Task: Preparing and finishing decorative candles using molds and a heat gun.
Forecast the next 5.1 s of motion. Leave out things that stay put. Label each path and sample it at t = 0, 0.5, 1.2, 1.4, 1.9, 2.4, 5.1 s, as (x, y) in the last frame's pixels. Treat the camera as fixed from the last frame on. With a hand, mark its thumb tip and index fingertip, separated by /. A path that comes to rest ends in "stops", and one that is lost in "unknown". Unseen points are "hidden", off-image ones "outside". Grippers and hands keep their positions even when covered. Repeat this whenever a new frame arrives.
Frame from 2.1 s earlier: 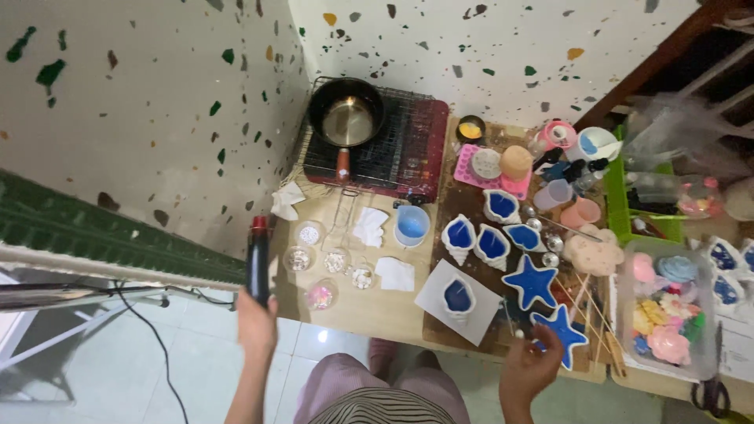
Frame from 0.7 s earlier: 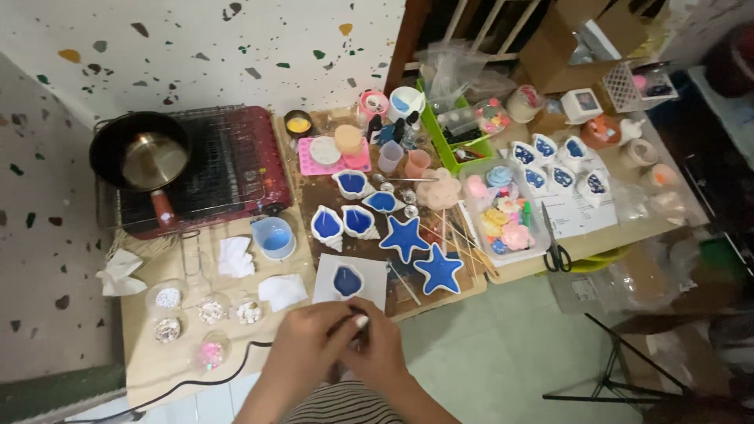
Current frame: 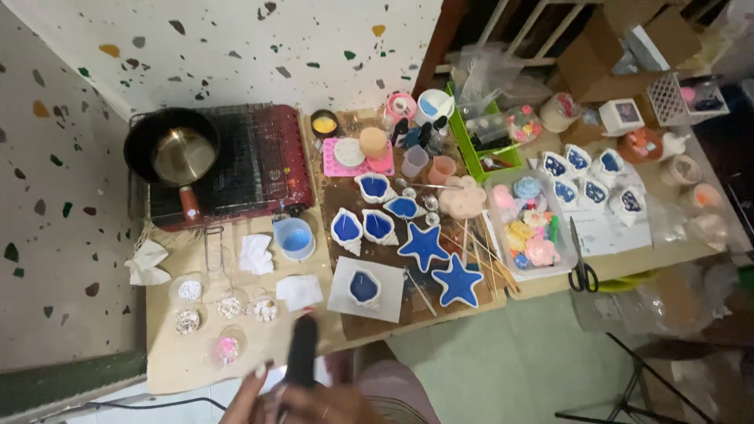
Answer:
black heat gun with red nozzle: (302, 359) (170, 383) (168, 366) (164, 372) (149, 392) (159, 383) outside
left hand: (276, 400)/(277, 376) (205, 412)/(178, 397) (197, 380)/(157, 379) (191, 385)/(153, 384) (178, 402)/(134, 404) (183, 388)/(144, 390) outside
right hand: outside/(336, 385) (407, 246)/(412, 223) (407, 207)/(407, 203) (408, 208)/(409, 205) (405, 211)/(404, 208) (414, 215)/(414, 212) (404, 224)/(406, 220)

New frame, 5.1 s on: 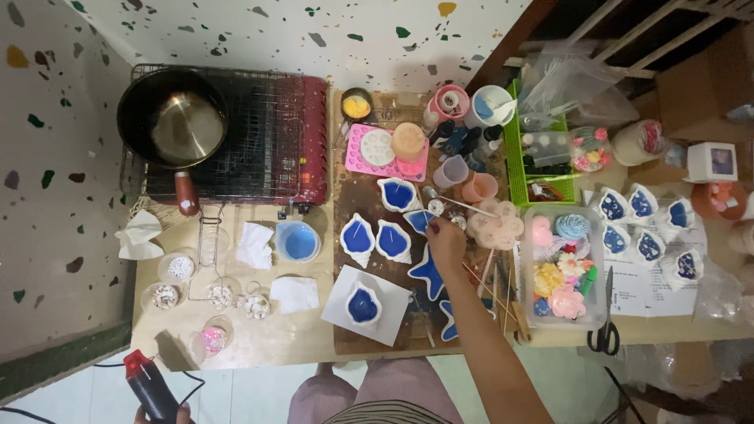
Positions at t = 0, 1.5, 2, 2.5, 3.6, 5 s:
black heat gun with red nozzle: (153, 392) (335, 413) (363, 378) (393, 341) (390, 360) (380, 349)
left hand: (185, 398)/(144, 399) outside/(331, 420) outside/(407, 405) (368, 375)/(406, 326) (363, 277)/(364, 273) (361, 268)/(358, 266)
right hand: (428, 227)/(431, 223) (335, 404)/(346, 359) (363, 375)/(369, 359) (370, 333)/(389, 302) (391, 391)/(415, 371) (383, 380)/(402, 360)

